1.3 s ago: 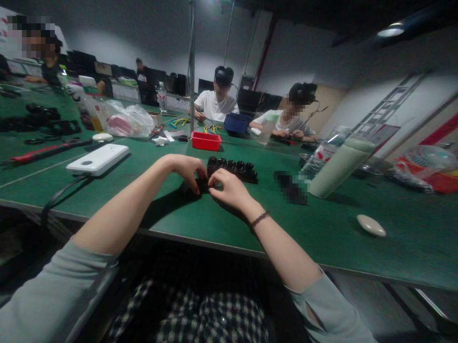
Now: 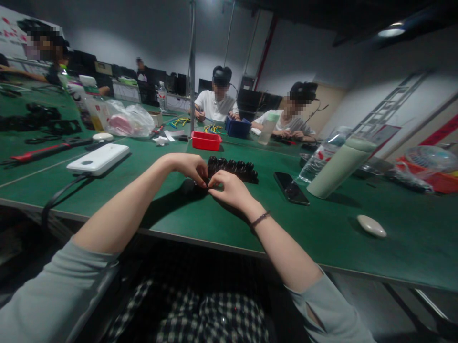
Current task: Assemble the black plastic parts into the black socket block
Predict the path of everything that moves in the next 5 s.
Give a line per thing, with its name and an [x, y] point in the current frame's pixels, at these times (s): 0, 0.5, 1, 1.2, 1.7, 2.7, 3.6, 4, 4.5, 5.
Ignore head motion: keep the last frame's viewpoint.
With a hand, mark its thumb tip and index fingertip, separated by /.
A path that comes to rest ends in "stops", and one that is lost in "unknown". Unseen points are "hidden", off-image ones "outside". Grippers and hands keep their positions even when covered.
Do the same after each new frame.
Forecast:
left hand: [203, 188]/[204, 181] [203, 187]/[205, 182] [202, 190]/[204, 181] [198, 190]/[204, 182] [196, 190]/[202, 183] [193, 168]/[198, 162] [194, 170]/[199, 164] stops

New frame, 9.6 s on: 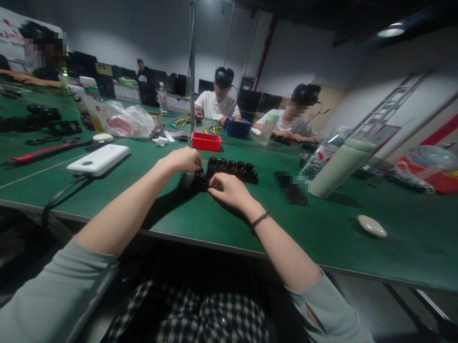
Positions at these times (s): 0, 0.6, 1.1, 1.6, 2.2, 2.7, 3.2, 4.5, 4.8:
left hand: [197, 168]/[199, 168] [198, 168]/[201, 168] [198, 167]/[203, 168] [200, 168]/[205, 169] [205, 165]/[208, 167] [206, 165]/[208, 166] [207, 166]/[208, 168] stops

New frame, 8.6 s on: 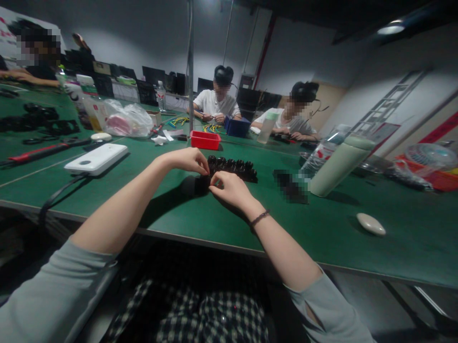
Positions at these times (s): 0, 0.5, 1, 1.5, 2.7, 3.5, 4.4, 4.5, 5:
small black plastic socket block: [203, 182] [202, 182] [203, 182] [203, 183] [194, 178] [193, 170] [197, 168] stops
left hand: [204, 174]/[206, 176] [204, 174]/[206, 176] [204, 175]/[206, 176] [203, 174]/[206, 176] [192, 169]/[193, 170] [193, 162]/[188, 166] [197, 157]/[195, 160] stops
right hand: [212, 188]/[211, 188] [212, 188]/[212, 188] [212, 188]/[212, 188] [212, 186]/[213, 187] [293, 192]/[301, 187] unknown

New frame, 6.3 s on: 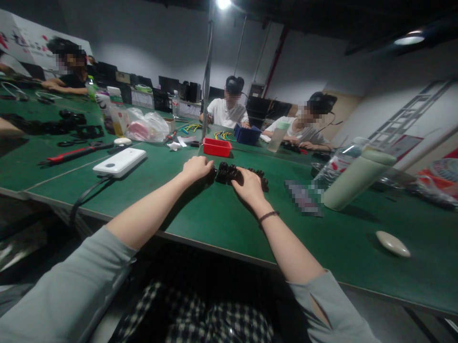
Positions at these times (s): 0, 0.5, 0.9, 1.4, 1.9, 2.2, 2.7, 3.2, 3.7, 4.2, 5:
small black plastic socket block: [209, 176] [209, 175] [210, 176] [217, 178] [220, 179] [220, 179] [219, 180] [213, 177] [211, 174] [211, 175] [213, 178]
left hand: [213, 162]/[207, 167] [211, 164]/[209, 169] [211, 165]/[209, 170] [223, 169]/[221, 167] [225, 175]/[228, 171] [224, 174]/[228, 173] [225, 167]/[227, 167] [216, 158]/[216, 158] [205, 159]/[206, 159] [209, 164]/[208, 167] [213, 162]/[217, 158]
right hand: [234, 180]/[234, 168] [233, 181]/[233, 172] [233, 180]/[231, 168] [233, 179]/[228, 171] [234, 177]/[230, 175] [238, 172]/[233, 169] [231, 173]/[228, 169] [222, 187]/[219, 184] [223, 185]/[220, 183] [233, 181]/[227, 176] [236, 176]/[233, 170]

